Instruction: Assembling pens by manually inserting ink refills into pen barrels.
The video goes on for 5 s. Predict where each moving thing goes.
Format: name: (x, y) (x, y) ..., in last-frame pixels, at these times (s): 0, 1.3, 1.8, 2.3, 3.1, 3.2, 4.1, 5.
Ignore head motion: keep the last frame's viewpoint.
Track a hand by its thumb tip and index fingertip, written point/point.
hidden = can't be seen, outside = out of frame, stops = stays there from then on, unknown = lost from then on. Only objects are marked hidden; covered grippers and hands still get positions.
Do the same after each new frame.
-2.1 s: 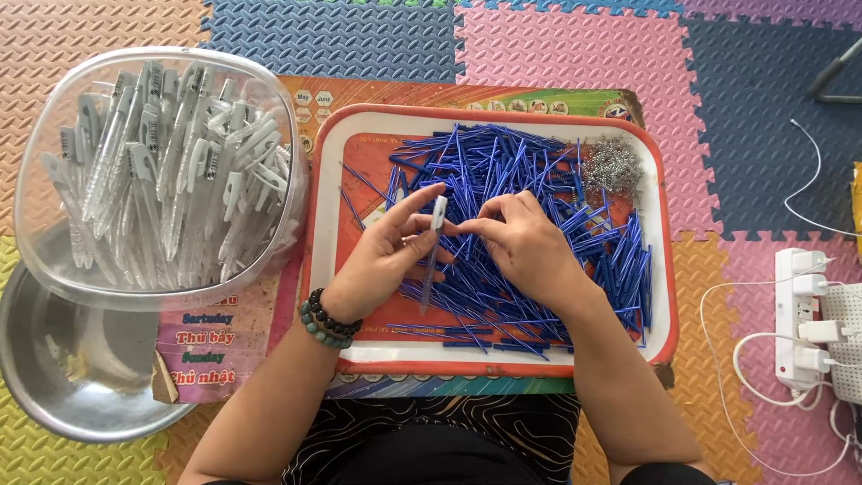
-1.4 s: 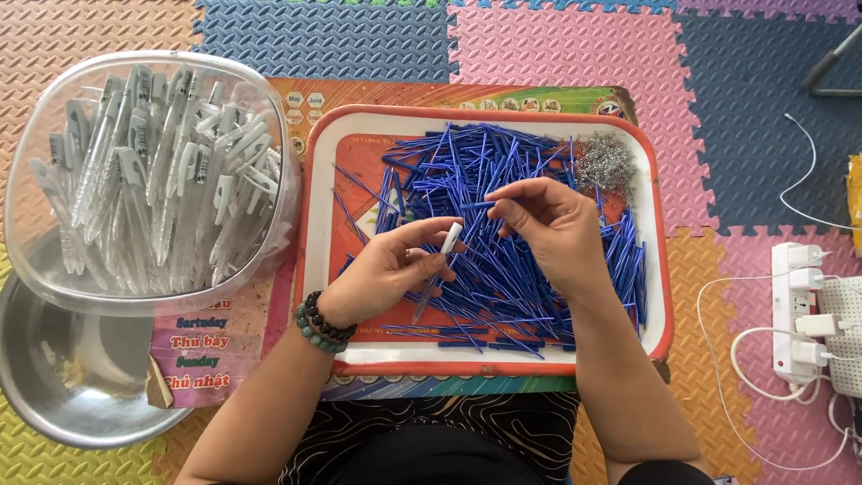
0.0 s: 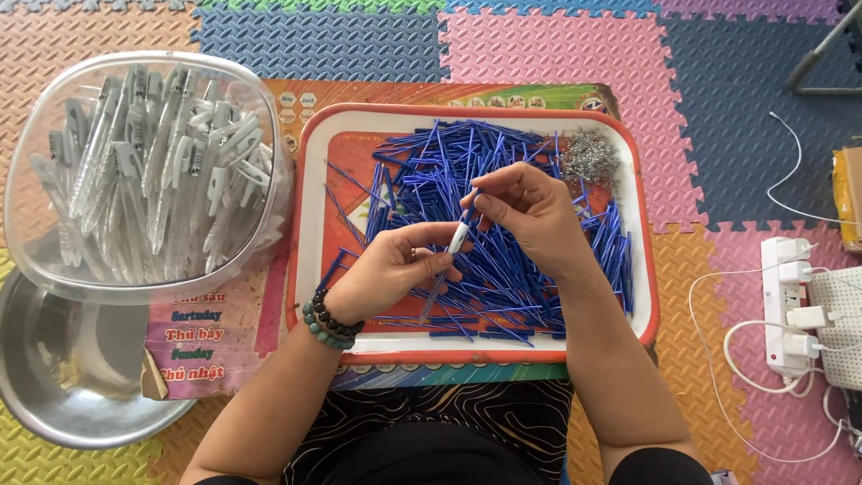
clear pen barrel with white clip: (443, 271) (434, 270) (436, 275) (401, 286) (209, 438) hidden hidden hidden
round steel bowl: (92, 348) (92, 348) (92, 348) (92, 348) (85, 340) (88, 335) (102, 425) (119, 423)
left hand: (447, 256)/(461, 222) (441, 253)/(456, 225) (444, 256)/(458, 230) (415, 264)/(430, 232) (190, 367)/(172, 338) (191, 365)/(180, 347) (220, 421)/(222, 407) (197, 190)/(172, 173)
right hand: (479, 198)/(477, 183) (468, 202)/(465, 209) (462, 208)/(466, 219) (480, 186)/(467, 186) (601, 180)/(598, 181) (612, 181)/(614, 177) (552, 184)/(561, 185) (529, 178)/(527, 176)

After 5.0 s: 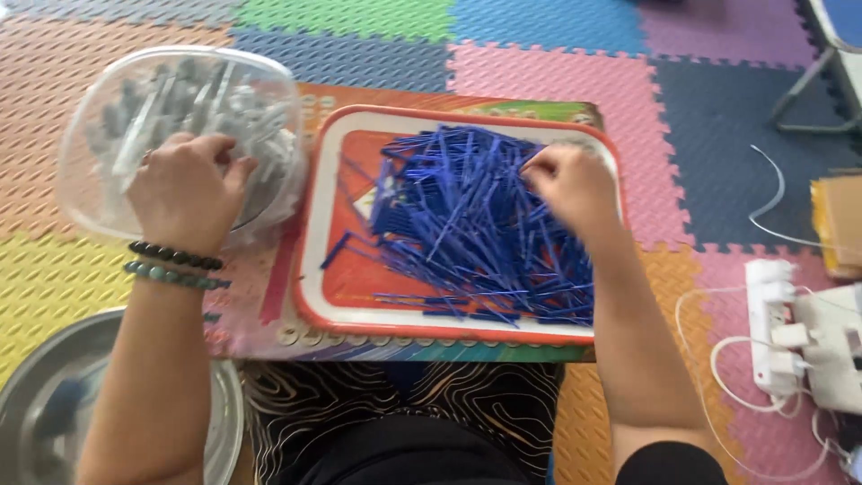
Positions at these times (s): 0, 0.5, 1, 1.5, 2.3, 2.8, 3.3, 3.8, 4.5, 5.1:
clear pen barrel with white clip: hidden (261, 88) (435, 195) (434, 203) (449, 220) (445, 213) (444, 225) (448, 235) (444, 222) (439, 218)
thin blue ink refill: hidden hidden hidden hidden hidden hidden (524, 148) (507, 165) (468, 174) hidden
left hand: (248, 163)/(229, 148) (266, 79)/(255, 60) (435, 156)/(441, 144) (434, 178)/(440, 158) (454, 202)/(466, 180) (450, 193)/(459, 160) (452, 204)/(463, 183) (456, 217)/(471, 196) (450, 205)/(464, 179) (447, 198)/(455, 167)
right hand: (529, 175)/(528, 173) (553, 176)/(554, 167) (543, 167)/(542, 164) (547, 180)/(545, 165) (474, 166)/(482, 155) (487, 156)/(486, 156) (554, 116)/(556, 114) (549, 125)/(549, 121) (482, 166)/(476, 166) (485, 174)/(485, 170)

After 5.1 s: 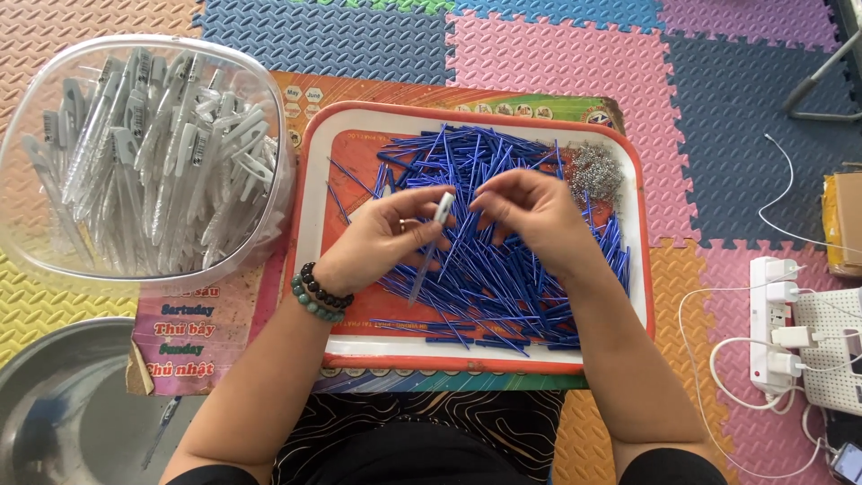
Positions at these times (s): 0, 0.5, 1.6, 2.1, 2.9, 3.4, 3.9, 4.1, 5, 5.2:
clear pen barrel with white clip: (430, 248) (437, 266) (435, 263) (438, 263) (448, 247) stops
left hand: (439, 226)/(448, 186) (447, 248)/(462, 217) (446, 241)/(462, 219) (447, 244)/(463, 220) (452, 252)/(470, 209) (453, 252)/(468, 211) (452, 251)/(464, 223) (452, 251)/(464, 223) (453, 255)/(466, 227) (451, 251)/(463, 219)
right hand: (483, 197)/(482, 191) (503, 178)/(509, 171) (496, 191)/(495, 183) (496, 186)/(501, 185) (500, 172)/(502, 162) (492, 189)/(496, 178) (487, 192)/(488, 196) stops

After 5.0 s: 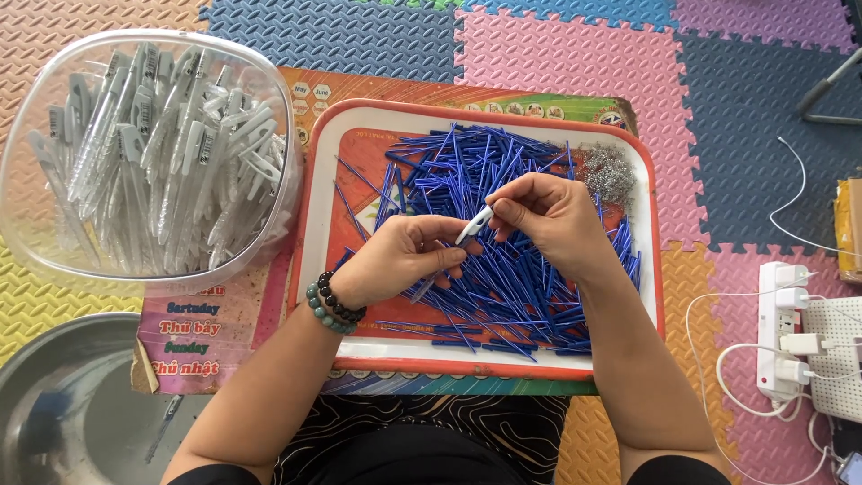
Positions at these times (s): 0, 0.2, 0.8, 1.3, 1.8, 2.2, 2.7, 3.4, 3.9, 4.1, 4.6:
clear pen barrel with white clip: (453, 252) (451, 249) (155, 345) (181, 382) (201, 411) stops
clear pen barrel with white clip: hidden hidden hidden hidden hidden hidden (164, 117) (459, 227) (459, 252) stops
left hand: (459, 257)/(472, 228) (457, 253)/(470, 220) (182, 362)/(166, 313) (174, 382)/(160, 384) unknown
right hand: (495, 201)/(494, 199) (493, 198)/(493, 195) (548, 162)/(553, 160) (595, 193)/(598, 194) (597, 188)/(597, 175) (597, 182)/(601, 181) (601, 179)/(608, 178) (588, 196)/(586, 190) (545, 178)/(545, 163) (505, 192)/(513, 179) (509, 192)/(501, 190)

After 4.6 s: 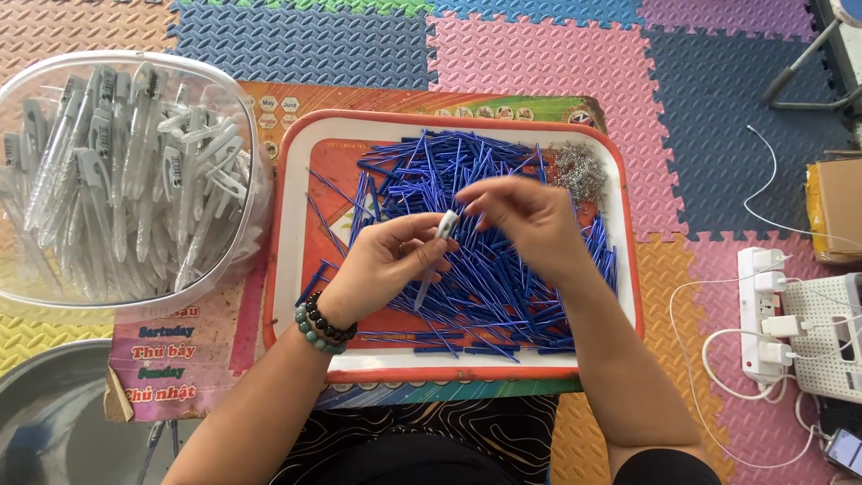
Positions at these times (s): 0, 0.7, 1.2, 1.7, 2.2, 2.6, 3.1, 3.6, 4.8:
thin blue ink refill: hidden (496, 188) (497, 191) (465, 216) hidden hidden hidden hidden hidden
short blue pen plunger: hidden hidden hidden hidden hidden (494, 184) (481, 206) stops
left hand: (439, 242)/(447, 216) (435, 236)/(441, 213) (445, 252)/(454, 227) (446, 253)/(455, 227) (439, 245)/(442, 196) (446, 263)/(455, 222) (448, 264)/(457, 229) (445, 254)/(455, 222) (437, 264)/(451, 222)
right hand: (478, 195)/(469, 194) (539, 152)/(533, 156) (549, 149)/(542, 150) (474, 200)/(477, 193) (475, 210)/(485, 207) (489, 188)/(502, 164) (480, 199)/(496, 186) (487, 199)/(493, 190) (489, 197)/(488, 197)

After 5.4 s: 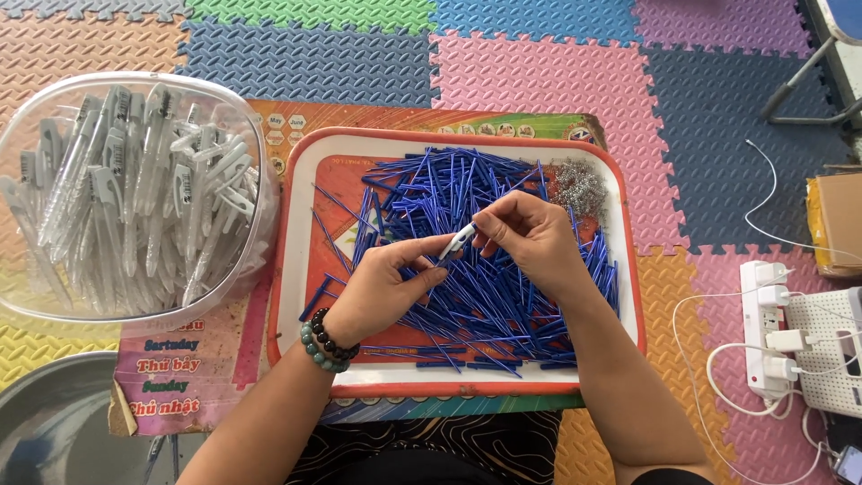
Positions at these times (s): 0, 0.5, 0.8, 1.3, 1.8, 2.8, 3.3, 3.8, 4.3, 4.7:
clear pen barrel with white clip: (436, 267) (438, 265) (438, 267) (438, 267) (340, 265) (238, 357) stops
clear pen barrel with white clip: hidden hidden hidden hidden hidden hidden hidden (90, 92) (400, 214) (414, 249)
left hand: (438, 272)/(448, 233) (439, 272)/(451, 234) (440, 269)/(455, 232) (439, 276)/(452, 237) (348, 285)/(353, 249) (174, 352)/(162, 336) (182, 163)/(169, 156) (18, 143)/(71, 147) (413, 266)/(396, 177) (423, 249)/(417, 208)
right hand: (478, 214)/(479, 221) (476, 215)/(483, 227) (476, 217)/(485, 229) (478, 220)/(478, 223) (484, 208)/(478, 200) (425, 402)/(427, 380) (599, 238)/(605, 218) (562, 210)/(565, 204) (555, 221)/(562, 219) (521, 216)/(518, 209)

